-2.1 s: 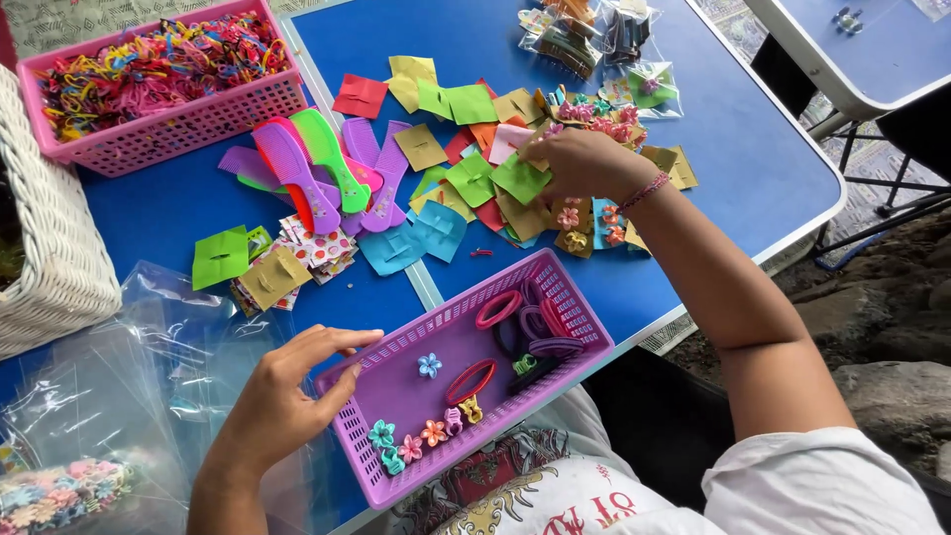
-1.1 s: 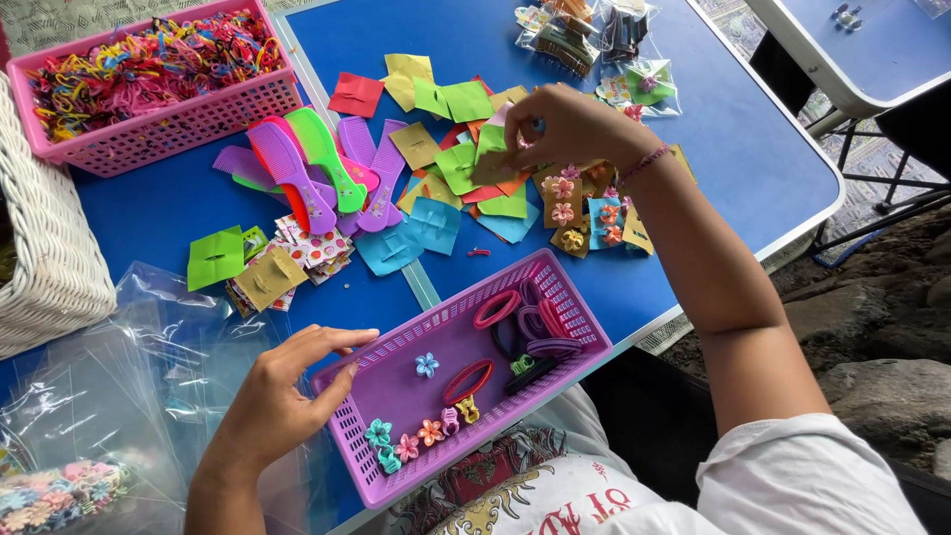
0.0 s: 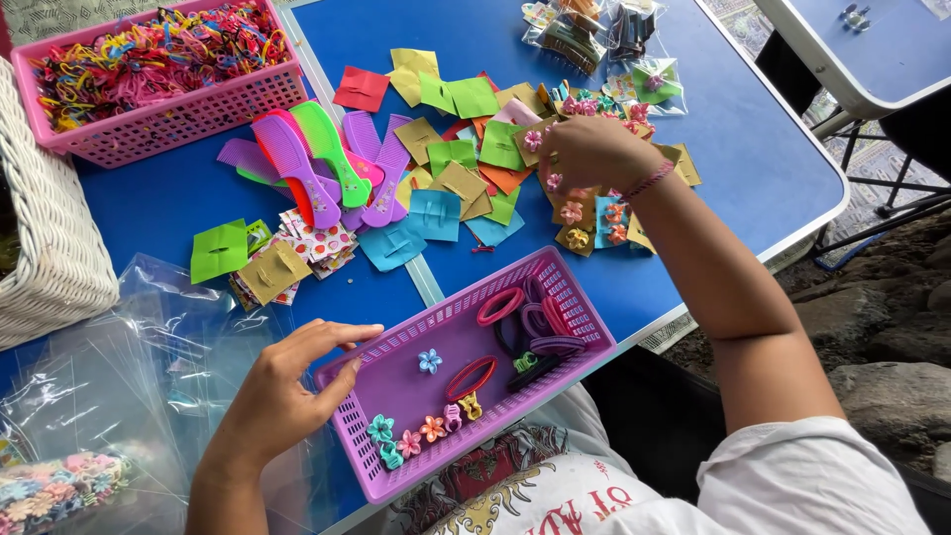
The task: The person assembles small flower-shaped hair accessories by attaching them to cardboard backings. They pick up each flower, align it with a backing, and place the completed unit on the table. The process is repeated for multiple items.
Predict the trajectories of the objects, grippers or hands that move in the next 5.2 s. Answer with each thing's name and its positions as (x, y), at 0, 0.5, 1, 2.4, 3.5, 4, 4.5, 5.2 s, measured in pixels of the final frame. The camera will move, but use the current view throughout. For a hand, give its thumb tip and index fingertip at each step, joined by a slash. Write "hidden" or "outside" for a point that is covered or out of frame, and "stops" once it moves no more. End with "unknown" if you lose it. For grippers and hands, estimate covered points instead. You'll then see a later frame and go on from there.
gold cardboard backing: hidden hidden hidden hidden (445, 219) (452, 171) (422, 256) (352, 310)
left hand: (362, 373)/(376, 329) (364, 377)/(377, 329) (363, 377)/(381, 335) (362, 374)/(378, 335) (359, 372)/(378, 338) (359, 375)/(378, 339) (365, 352)/(360, 308) (351, 330)/(328, 295)
right hand: (560, 197)/(548, 181) (582, 188)/(564, 182) (489, 225)/(485, 162) (482, 121)/(486, 139) (461, 247)/(442, 188) (472, 162)/(466, 164) (442, 230)/(436, 245) (434, 285)/(383, 254)

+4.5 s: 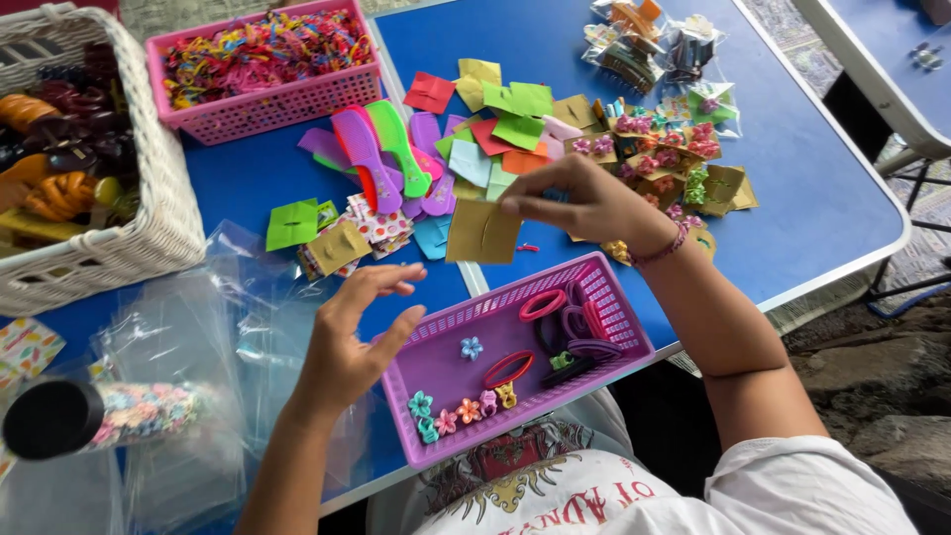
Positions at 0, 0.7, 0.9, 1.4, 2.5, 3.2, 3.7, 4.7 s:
gold cardboard backing: (483, 232) (414, 276) (406, 273) (409, 278) (393, 278) (399, 298) (418, 298) (431, 290)
blue flower clip: hidden (488, 248) (482, 255) (476, 312) (468, 258) (459, 268) (454, 316) (451, 294)
left hand: (422, 314)/(421, 274) (410, 294)/(394, 261) (403, 289)/(379, 245) (411, 294)/(383, 259) (397, 292)/(377, 263) (394, 301)/(385, 287) (417, 310)/(398, 280) (434, 315)/(425, 302)
right hand: (504, 210)/(496, 224) (490, 260)/(448, 227) (482, 280)/(472, 253) (485, 322)/(455, 313) (476, 264)/(455, 252) (473, 274)/(450, 260) (465, 319)/(443, 305) (468, 291)/(462, 283)

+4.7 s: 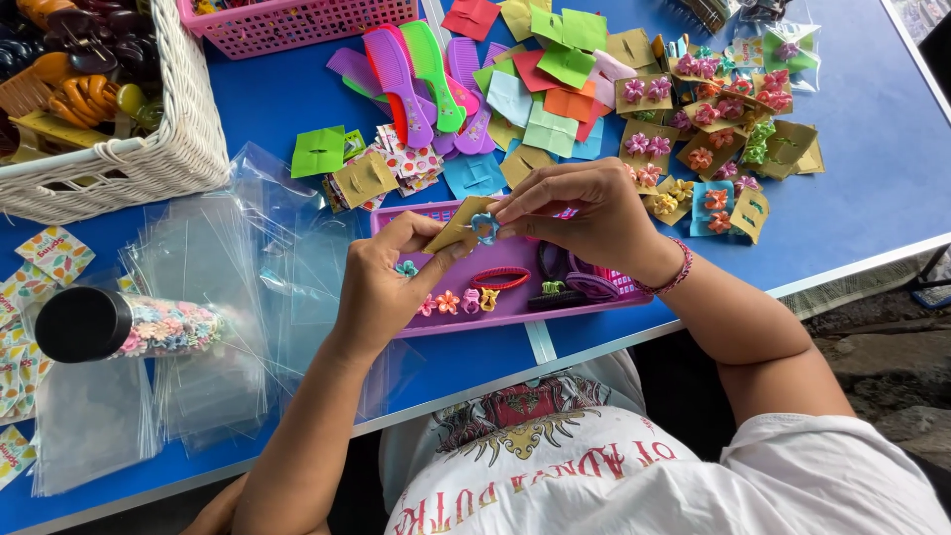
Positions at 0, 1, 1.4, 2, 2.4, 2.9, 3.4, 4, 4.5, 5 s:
purple plastic basket: (510, 263) (510, 263) (510, 263) (510, 263) (510, 263) (512, 249) (533, 276) (538, 299) (528, 291) (513, 291)
gold cardboard backing: (461, 224) (469, 226) (469, 226) (456, 225) (470, 218) (726, 105) (717, 129) stops
blue flower clip: (483, 227) (475, 237) (475, 239) (471, 226) (481, 219) (725, 99) (721, 125) stops
gold cardboard backing: (526, 165) (526, 165) (526, 165) (526, 165) (526, 165) (526, 165) (526, 165) (522, 164) (521, 151) (537, 97)
left hand: (463, 250)/(454, 235) (463, 251)/(462, 242) (458, 245)/(453, 234) (459, 244)/(454, 217) (451, 239)/(439, 215) (417, 216)/(415, 204) (444, 246)/(454, 223) (447, 277)/(460, 254) (436, 264)/(449, 241) (441, 256)/(445, 228)
right hand: (502, 226)/(497, 216) (498, 237)/(497, 243) (497, 239)/(493, 241) (485, 226)/(479, 218) (504, 211)/(494, 204) (766, 64)/(757, 60) (552, 146)/(548, 114) (521, 189)/(522, 143) (528, 186)/(524, 143) (570, 86)/(560, 103)

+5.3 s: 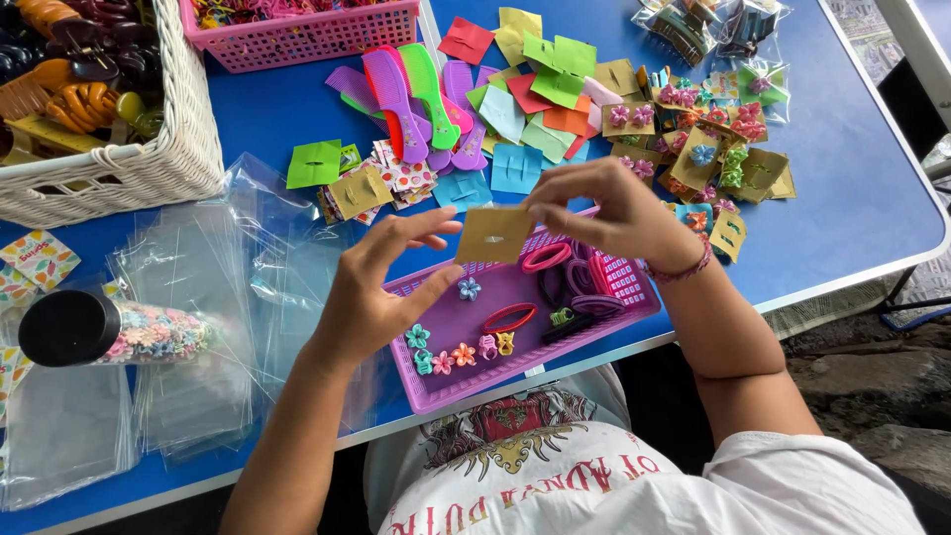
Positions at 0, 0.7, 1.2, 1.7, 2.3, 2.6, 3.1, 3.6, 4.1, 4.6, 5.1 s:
gold cardboard backing: (495, 235) (460, 232) (479, 230) (462, 222) (460, 239) (462, 235) (461, 234) (472, 230) (493, 229) stops
blue flower clip: (470, 288) hidden hidden (486, 286) (481, 244) (478, 241) (475, 252) (477, 258) stops
left hand: (458, 275)/(455, 219) (456, 255)/(464, 227) (454, 256)/(463, 229) (450, 253)/(454, 219) (460, 266)/(445, 211) stops
right hand: (535, 212)/(527, 231) (513, 288)/(464, 287) (501, 291)/(489, 296) (494, 293)/(483, 296) (497, 244)/(489, 238) (497, 242)/(494, 242) (495, 250)/(493, 256) (491, 261)/(491, 268) (500, 262)/(490, 264) stops

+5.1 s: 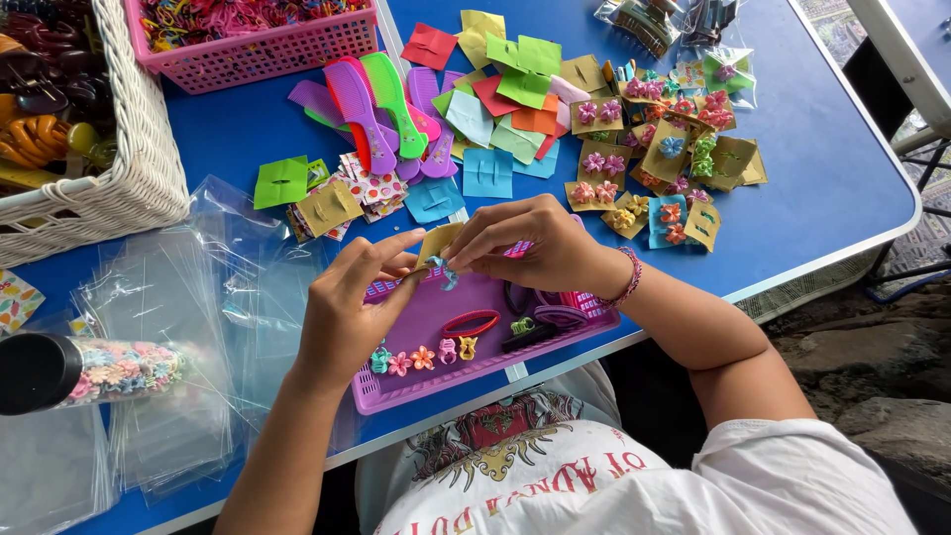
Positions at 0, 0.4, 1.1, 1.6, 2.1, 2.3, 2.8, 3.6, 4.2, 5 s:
gold cardboard backing: (438, 245) (437, 245) (434, 254) (433, 245) (430, 246) (434, 248) (423, 271) (649, 138) (643, 161) (643, 161)
blue flower clip: (443, 272) (441, 272) (441, 273) (438, 260) (433, 255) (432, 259) (432, 280) (648, 135) (634, 159) (634, 159)
blue cardboard backing: (487, 172) (487, 172) (487, 172) (487, 172) (487, 172) (487, 172) (487, 172) (487, 172) (483, 167) (492, 147)
left hand: (423, 278)/(420, 233) (423, 275)/(423, 228) (421, 273)/(430, 248) (423, 274)/(425, 243) (417, 267)/(410, 221) (417, 275)/(406, 222) (437, 295)/(428, 236) (422, 280)/(424, 260) (420, 260)/(425, 249) (411, 269)/(403, 235)
right hand: (462, 267)/(450, 272) (464, 263)/(450, 276) (457, 269)/(445, 265) (457, 254)/(442, 254) (461, 222)/(448, 216) (458, 246)/(443, 227) (463, 258)/(443, 271) (690, 101)/(670, 91) (509, 172)/(505, 149) (516, 147)/(526, 141)

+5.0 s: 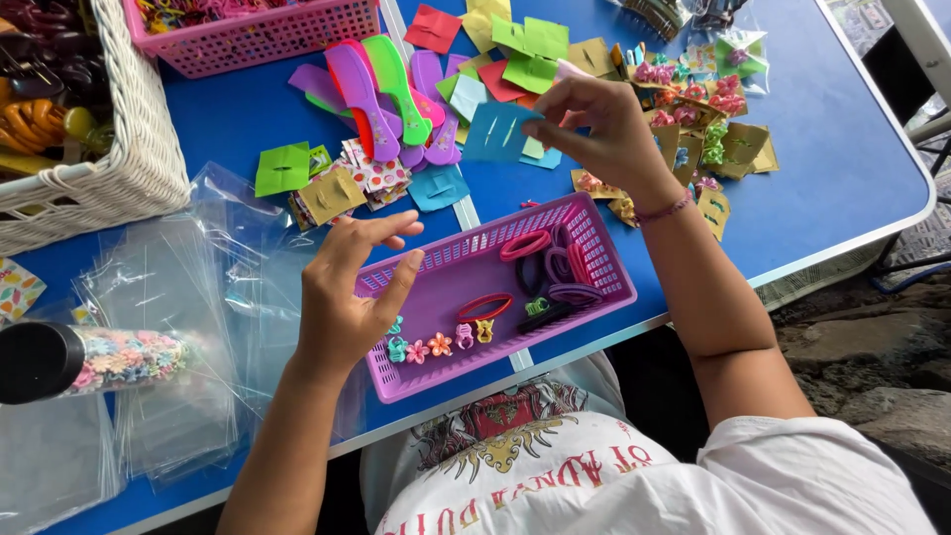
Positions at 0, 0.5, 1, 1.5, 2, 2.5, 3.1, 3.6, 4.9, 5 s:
blue cardboard backing: (501, 132) (427, 230) (358, 212) (401, 214) (401, 213) (398, 214) (413, 233) (418, 237) (424, 241) (426, 241)
teal flower clip: (394, 325) (394, 325) (394, 325) (394, 325) (394, 325) (396, 335) (461, 252) (450, 251) (452, 238) (452, 241)
left hand: (418, 258)/(410, 223) (422, 263)/(417, 238) (368, 233)/(374, 226) (406, 235)/(415, 220) (407, 235)/(414, 222) (405, 236)/(412, 225) (412, 248)/(420, 237) (423, 263)/(435, 244) (428, 266)/(430, 225) (427, 266)/(431, 225)
right hand: (526, 131)/(536, 126) (462, 230)/(471, 217) (474, 283)/(459, 284) (428, 305)/(407, 311) (407, 329)/(388, 331) (420, 323)/(398, 337) (490, 269)/(478, 235) (472, 266)/(457, 240) (477, 244)/(464, 218) (479, 243)/(467, 219)

